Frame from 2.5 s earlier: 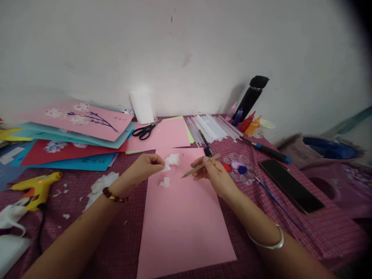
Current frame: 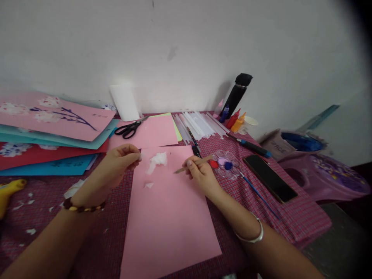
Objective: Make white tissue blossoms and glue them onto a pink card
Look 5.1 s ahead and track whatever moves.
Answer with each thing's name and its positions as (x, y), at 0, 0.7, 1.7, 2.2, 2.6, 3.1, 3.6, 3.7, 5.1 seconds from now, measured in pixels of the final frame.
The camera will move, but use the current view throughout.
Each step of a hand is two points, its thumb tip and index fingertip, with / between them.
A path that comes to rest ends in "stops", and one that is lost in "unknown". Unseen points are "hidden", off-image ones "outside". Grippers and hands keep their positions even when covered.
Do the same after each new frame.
flat wooden stick: (194, 164) (184, 166) (183, 171) (193, 168) (188, 175) (197, 164) (188, 174) (189, 175) (189, 171)
white tissue strip: (151, 168) (171, 175) (170, 177) (177, 176) (176, 176) (174, 165) (175, 171) (172, 174) (175, 181)
left hand: (144, 157)/(140, 158) (167, 175)/(170, 170) (166, 175)/(165, 178) (142, 169)/(138, 172) (171, 177)/(175, 170) (149, 168)/(147, 169) (136, 155)/(132, 163) (141, 158)/(139, 163) (168, 182)/(173, 172)
right hand: (187, 162)/(184, 170) (177, 168)/(177, 175) (174, 181)/(175, 180) (189, 159)/(186, 172) (182, 165)/(182, 177) (194, 155)/(188, 165) (183, 166)/(186, 173) (182, 166)/(186, 174) (177, 177)/(179, 181)

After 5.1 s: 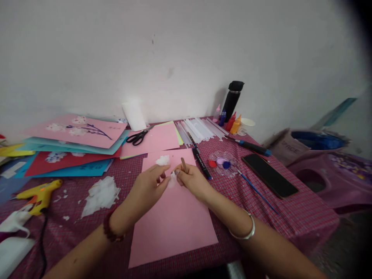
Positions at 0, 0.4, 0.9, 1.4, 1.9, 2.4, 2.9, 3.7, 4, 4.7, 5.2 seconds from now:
flat wooden stick: (185, 167) (191, 172) (184, 166) (180, 170) (188, 164) (174, 170) (175, 171) (176, 169) (177, 169) (174, 169) (181, 171)
white tissue strip: (173, 176) (169, 170) (169, 175) (167, 181) (163, 170) (166, 165) hidden hidden hidden hidden hidden
left hand: (168, 177)/(172, 169) (166, 168)/(167, 172) (151, 164)/(145, 173) (163, 181)/(162, 182) (160, 168)/(160, 172) (163, 165)/(164, 168) (157, 158)/(152, 162) (163, 167)/(160, 168) (163, 166)/(160, 168) (151, 177)/(152, 177) (153, 179)/(153, 184)
right hand: (174, 172)/(176, 176) (178, 170)/(173, 169) (173, 176)/(176, 177) (169, 181)/(173, 180) (187, 156)/(180, 165) (176, 172)/(169, 172) (174, 173)/(166, 170) (175, 170)/(169, 168) (177, 171)/(172, 170) (174, 172)/(168, 170) (176, 171)/(172, 173)

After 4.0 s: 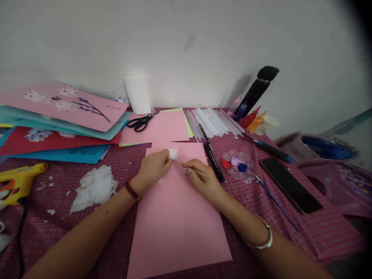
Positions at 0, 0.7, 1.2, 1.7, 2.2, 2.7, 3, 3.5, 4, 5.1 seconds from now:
flat wooden stick: (189, 168) (186, 168) (195, 172) (186, 171) (192, 170) (187, 172) (190, 170) (184, 171) (187, 169) (184, 170)
small white tissue scrap: (160, 181) (160, 181) (160, 181) (160, 181) (161, 176) (162, 174) (167, 181) (161, 165) (167, 162) (170, 160)
left hand: (169, 160)/(166, 162) (156, 173)/(156, 173) (158, 176)/(157, 180) (150, 179)/(156, 178) (159, 176)/(160, 177) (163, 172)/(160, 177) (165, 179)/(166, 182) (159, 163)/(158, 167) (165, 161)/(165, 163) (167, 158)/(168, 160)
right hand: (189, 171)/(182, 168) (185, 171)/(178, 168) (189, 172)/(183, 173) (183, 174)/(177, 171) (186, 168)/(182, 170) (182, 173)/(177, 175) (186, 170)/(181, 171) (179, 171)/(174, 171) (183, 169)/(179, 171) (181, 171)/(176, 173)

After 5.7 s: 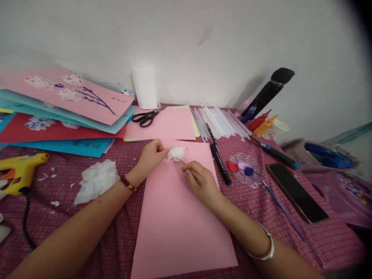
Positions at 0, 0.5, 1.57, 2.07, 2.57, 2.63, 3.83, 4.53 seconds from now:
flat wooden stick: (189, 170) (190, 171) (200, 172) (196, 173) (190, 169) (187, 167) (188, 172) (193, 168)
left hand: (168, 150)/(161, 152) (168, 160)/(164, 160) (101, 187)/(96, 189) (97, 196)/(95, 206) (145, 167)/(134, 176) (154, 170)/(144, 177) (162, 157)/(160, 165) (172, 160)/(167, 165)
right hand: (189, 172)/(183, 172) (188, 174)/(182, 173) (195, 170)/(192, 176) (192, 172)/(190, 179) (188, 170)/(183, 175) (186, 170)/(182, 174) (188, 176)/(184, 179) (193, 171)/(189, 175)

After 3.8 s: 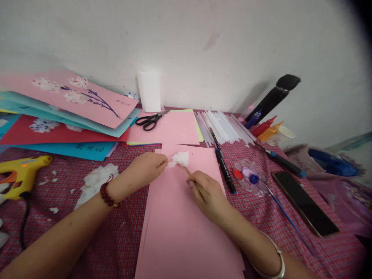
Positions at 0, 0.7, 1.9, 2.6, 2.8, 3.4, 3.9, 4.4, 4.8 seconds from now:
left hand: (166, 163)/(164, 171) (175, 165)/(171, 170) (169, 162)/(169, 165) stops
right hand: (193, 184)/(189, 187) (198, 178)/(194, 182) (190, 184)/(184, 186) (193, 184)/(188, 187) (192, 183)/(187, 186) (193, 184)/(188, 185) (192, 183)/(186, 185) stops

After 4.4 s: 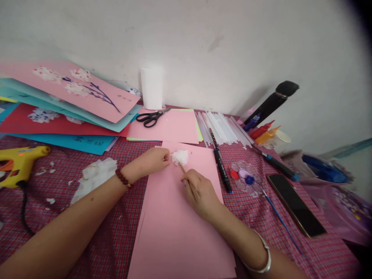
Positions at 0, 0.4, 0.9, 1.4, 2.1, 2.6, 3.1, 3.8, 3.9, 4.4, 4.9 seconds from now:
white tissue square: hidden hidden hidden hidden (98, 166) (140, 160) (167, 158) (176, 163) (177, 163) (175, 158) (176, 158)
left hand: (167, 160)/(166, 163) (167, 160)/(165, 163) (138, 138)/(136, 141) (91, 180)/(94, 175) (89, 169)/(88, 174) (142, 165)/(132, 163) (169, 164)/(171, 166) (176, 165)/(180, 167) (174, 165)/(180, 164) (173, 161)/(174, 156) (174, 156)/(171, 157)
right hand: (188, 182)/(182, 184) (188, 182)/(183, 185) (188, 182)/(183, 183) (191, 180)/(187, 182) (191, 181)/(187, 182) (190, 179)/(184, 181) (190, 178)/(185, 181) (194, 178)/(189, 180) (194, 178)/(189, 180) (196, 180)/(191, 184) (191, 179)/(185, 181)

